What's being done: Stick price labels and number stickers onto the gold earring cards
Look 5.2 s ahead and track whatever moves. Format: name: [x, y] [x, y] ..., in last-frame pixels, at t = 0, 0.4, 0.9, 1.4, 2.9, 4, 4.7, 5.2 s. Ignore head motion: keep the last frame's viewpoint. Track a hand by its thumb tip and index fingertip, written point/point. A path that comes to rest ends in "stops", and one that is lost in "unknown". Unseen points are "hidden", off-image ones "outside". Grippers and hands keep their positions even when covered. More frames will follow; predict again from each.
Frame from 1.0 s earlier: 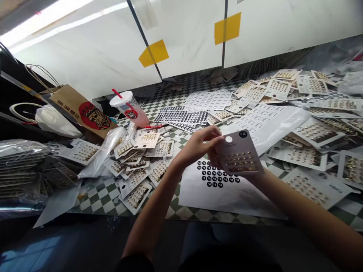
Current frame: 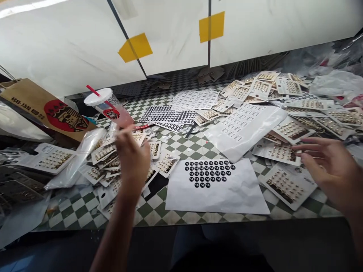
gold earring card: [288, 185] [288, 185] [314, 197] [262, 189] [221, 185] [221, 185] [213, 187] [213, 190]
sheet of white price labels: [244, 128] [244, 128] [244, 128] [244, 128] [234, 128] stops
small white price label: hidden hidden hidden hidden [215, 152] hidden hidden [217, 171]
left hand: [151, 145]/[141, 130] [267, 189]/[272, 173] [325, 222]/[319, 210] [267, 216]/[266, 205] [211, 156]/[210, 161] [219, 169]/[217, 171] [205, 168]/[203, 166] [206, 168]/[204, 172]
right hand: [296, 156]/[297, 141] [312, 190]/[321, 178] [310, 201]/[300, 191] unknown

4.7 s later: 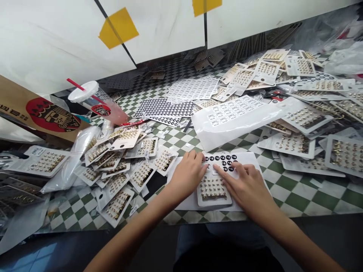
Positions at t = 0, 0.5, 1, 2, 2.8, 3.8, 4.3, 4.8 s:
gold earring card: [213, 186] [213, 191] [222, 202] [243, 198] stops
sheet of round black number stickers: [221, 172] [221, 172] [221, 172] [214, 184] [210, 178] [217, 170] [222, 164] [218, 162]
left hand: [205, 165]/[203, 163] [206, 165]/[203, 171] [205, 176]/[202, 184] [232, 166]/[224, 154] [228, 154]/[224, 156] [230, 145]/[225, 145] [231, 153]/[229, 146] [219, 145]/[217, 147]
right hand: [225, 180]/[215, 167] [233, 191]/[216, 177] [236, 204]/[222, 182] [237, 165]/[232, 153] [226, 150]/[224, 147] [236, 148]/[231, 141] [236, 149]/[232, 143] [239, 143]/[240, 141]

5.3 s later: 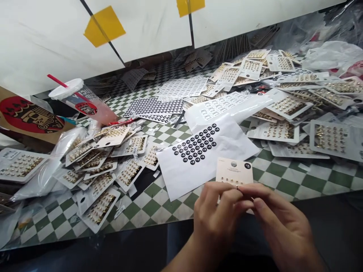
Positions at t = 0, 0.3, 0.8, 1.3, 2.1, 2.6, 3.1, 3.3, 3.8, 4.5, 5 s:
gold earring card: [235, 177] [235, 177] [237, 186] [240, 191] [242, 194] [235, 227] [51, 139] hidden hidden hidden hidden
round black number sticker: hidden [243, 194] [234, 171] [242, 167] [248, 171] hidden hidden hidden hidden hidden hidden
left hand: [240, 197]/[242, 193] [238, 188]/[239, 192] [229, 171]/[231, 174] [237, 169]/[239, 171] [244, 169]/[229, 166] [210, 182]/[224, 185] [55, 138]/[39, 144] [108, 149]/[108, 140] [143, 151]/[143, 145] [155, 123]/[157, 125] [154, 125]/[153, 123]
right hand: [254, 200]/[244, 192] [258, 199]/[250, 194] [248, 175]/[250, 166] [243, 176]/[238, 166] [245, 181]/[240, 173] [207, 168]/[204, 178] [232, 118]/[228, 113] [227, 122]/[221, 119] [224, 128]/[216, 128] [209, 147]/[201, 150] [211, 146]/[203, 150]

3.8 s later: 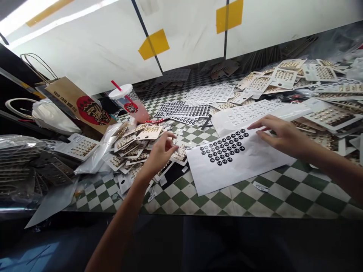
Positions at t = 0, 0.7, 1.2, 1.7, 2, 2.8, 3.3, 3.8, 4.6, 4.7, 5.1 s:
gold earring card: hidden hidden hidden hidden hidden [224, 85] [231, 150] [260, 168] [265, 170] stops
sheet of white price labels: [250, 116] [250, 116] [250, 116] [250, 116] [250, 116] [250, 116] [250, 116] [252, 115] [294, 97] [287, 101] [248, 124]
left hand: [178, 146]/[177, 141] [186, 123]/[187, 125] [183, 125]/[183, 123] [185, 123]/[185, 122] [192, 111]/[193, 111] [211, 82]/[212, 81] [228, 128]/[213, 129] [243, 145]/[239, 148] [235, 129]/[230, 117] [241, 125]/[237, 120] [239, 129]/[236, 125]
right hand: [257, 132]/[248, 132] [238, 150]/[230, 151] [240, 149]/[232, 152] [273, 120]/[263, 121] [270, 122]/[259, 123] [276, 118]/[265, 119] [257, 130]/[248, 132] [281, 117]/[277, 114] [288, 103]/[271, 94] [287, 107]/[265, 104] [265, 126]/[261, 123]

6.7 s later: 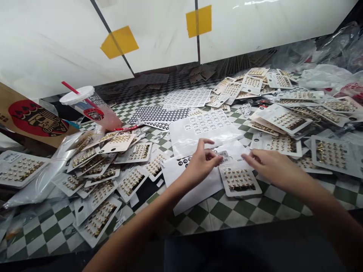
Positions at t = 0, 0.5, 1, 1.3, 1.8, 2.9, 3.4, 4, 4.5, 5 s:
gold earring card: [238, 177] [237, 176] [213, 162] [213, 162] [212, 168] [235, 160] [238, 161] stops
sheet of round black number stickers: [203, 180] [203, 180] [203, 180] [203, 180] [203, 180] [202, 173] [200, 178] [195, 180] [195, 178] [196, 175]
small white price label: [223, 155] [224, 159] [209, 145] [212, 146] hidden hidden hidden hidden hidden hidden
left hand: [223, 156]/[216, 146] [224, 157]/[218, 154] [208, 141]/[200, 139] [210, 144]/[203, 140] [208, 145]/[199, 149] [194, 156]/[188, 158] [181, 167]/[175, 164] [180, 163]/[182, 149] [181, 160]/[184, 149] [180, 158]/[185, 146]
right hand: [241, 152]/[253, 165] [233, 160]/[235, 143] [209, 151]/[201, 148] [210, 153]/[203, 149] [208, 147]/[209, 156] [225, 143]/[224, 140] [196, 159]/[194, 162] [182, 160]/[180, 160] [185, 159]/[186, 161] [186, 157]/[184, 153]

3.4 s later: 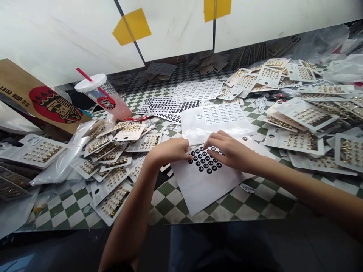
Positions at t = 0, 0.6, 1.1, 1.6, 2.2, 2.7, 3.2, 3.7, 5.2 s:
gold earring card: [255, 149] [255, 149] [255, 149] [255, 149] [255, 149] [255, 149] [255, 149] [255, 149] [253, 188]
sheet of round black number stickers: [211, 170] [207, 172] [207, 170] [209, 167] [215, 167] [212, 165] [214, 163] [217, 162] [228, 157]
left hand: [192, 159]/[186, 155] [193, 154]/[195, 141] [194, 151]/[197, 140] [193, 148]/[198, 137] [199, 147]/[198, 145] [196, 150]/[195, 152] [195, 152]/[196, 151] [204, 151]/[203, 145] [238, 163]/[239, 166]
right hand: [208, 152]/[206, 154] [195, 151]/[193, 151] [198, 150]/[198, 152] [199, 149]/[197, 144] [202, 144]/[200, 146] [201, 147]/[197, 149] [203, 149]/[196, 150] [209, 144]/[207, 145] [244, 176]/[235, 168]

